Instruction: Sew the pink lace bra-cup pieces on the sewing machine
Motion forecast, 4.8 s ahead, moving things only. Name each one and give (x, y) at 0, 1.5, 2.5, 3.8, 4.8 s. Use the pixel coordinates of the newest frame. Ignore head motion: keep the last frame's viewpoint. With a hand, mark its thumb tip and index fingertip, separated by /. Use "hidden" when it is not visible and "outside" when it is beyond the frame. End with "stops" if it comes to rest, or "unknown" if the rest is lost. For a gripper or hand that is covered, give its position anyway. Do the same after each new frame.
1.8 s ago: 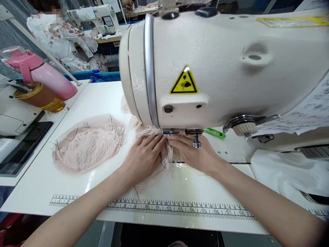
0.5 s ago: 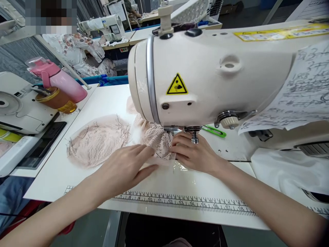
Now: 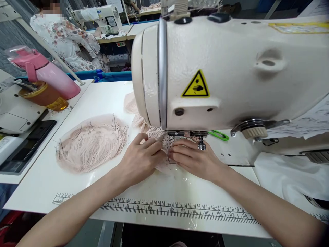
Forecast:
pink lace bra-cup piece: (154, 137) (152, 133) (152, 130) (148, 127) (145, 124)
left hand: (157, 150)/(163, 155) (152, 152)/(168, 140) (165, 152)/(169, 139) (157, 151)/(165, 139) (162, 151)/(168, 140)
right hand: (177, 151)/(173, 154) (174, 150)/(166, 153) (182, 144)/(175, 144) (173, 149)/(166, 150) (176, 144)/(173, 142)

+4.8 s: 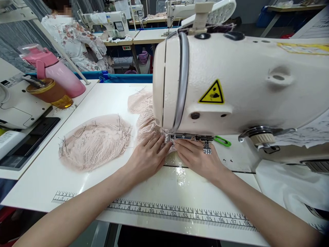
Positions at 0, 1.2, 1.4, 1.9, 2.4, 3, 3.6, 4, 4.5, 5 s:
pink lace bra-cup piece: (151, 126) (150, 126) (149, 127) (152, 130) (152, 131) (152, 132) (153, 133) (152, 131) (151, 129) (150, 127)
left hand: (166, 154)/(172, 143) (161, 146)/(164, 143) (160, 149)/(162, 147) (156, 152)/(158, 156) (166, 159)/(161, 162) (163, 164)/(172, 145) (161, 159)/(170, 142) (162, 161)/(171, 142) (166, 161)/(171, 142) (165, 160)/(172, 142)
right hand: (180, 147)/(177, 145) (180, 149)/(174, 153) (175, 153)/(173, 157) (172, 159)/(169, 161) (173, 163)/(171, 167) (169, 165)/(168, 167) (168, 166)/(167, 167) (173, 161)/(170, 165) (180, 156)/(174, 162) (188, 151)/(180, 157)

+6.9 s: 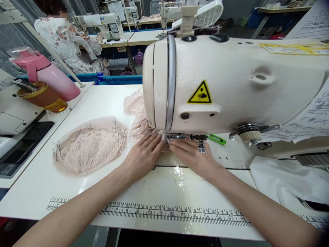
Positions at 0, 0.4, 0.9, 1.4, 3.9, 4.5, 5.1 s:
pink lace bra-cup piece: (144, 127) (144, 127) (144, 127) (143, 126) (150, 124) stops
pink lace bra-cup piece: (90, 147) (90, 147) (90, 147) (90, 147) (97, 145) (91, 148) (33, 144)
left hand: (159, 151)/(165, 142) (159, 152)/(166, 142) (163, 154)/(170, 142) (164, 153)/(168, 141) (87, 141)/(92, 143) (113, 135)/(112, 137) unknown
right hand: (181, 146)/(173, 148) (182, 147)/(170, 143) (176, 147)/(171, 143) (172, 152)/(169, 145) (180, 142)/(177, 136) stops

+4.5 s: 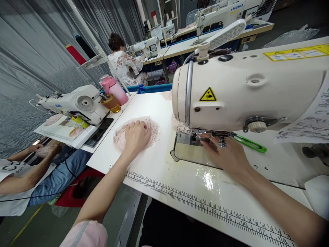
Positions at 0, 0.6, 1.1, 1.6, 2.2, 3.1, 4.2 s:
pink lace bra-cup piece: (136, 134) (113, 126) (87, 116) (160, 196) (188, 175) (179, 157) (179, 156)
right hand: (205, 140)/(202, 136) (204, 140)/(201, 137) (205, 140)/(201, 137) (207, 141)/(202, 138) (206, 148)/(197, 147) (203, 147)/(193, 137) (212, 148)/(199, 142)

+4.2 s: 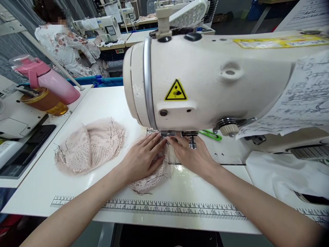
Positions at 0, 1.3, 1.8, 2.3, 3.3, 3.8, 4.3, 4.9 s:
pink lace bra-cup piece: (150, 163) (149, 161) (149, 171) (144, 168) (147, 157) hidden hidden (148, 153)
white cloth: (285, 176) (285, 176) (285, 176) outside (316, 187) (318, 187) (320, 188) (276, 175)
left hand: (163, 157)/(166, 139) (155, 169)/(149, 176) (156, 172)/(148, 178) (148, 155)/(141, 164) (124, 194)/(149, 194) unknown

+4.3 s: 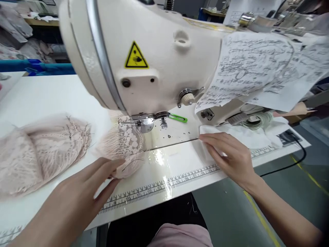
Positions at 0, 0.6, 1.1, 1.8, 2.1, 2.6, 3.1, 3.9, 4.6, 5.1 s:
pink lace bra-cup piece: hidden (121, 143) (124, 140) (123, 142) (126, 140) (125, 138) (124, 137) (122, 136) (119, 132) (120, 128)
white cloth: (242, 139) (222, 138) stops
right hand: (207, 145)/(198, 138) (144, 152)/(141, 155) (146, 145)/(140, 149) (144, 147)/(139, 148) (145, 146)/(139, 149) (145, 145)/(139, 149) (146, 141)/(141, 146) (146, 141)/(140, 144) (145, 140)/(136, 142) (147, 135)/(139, 137)

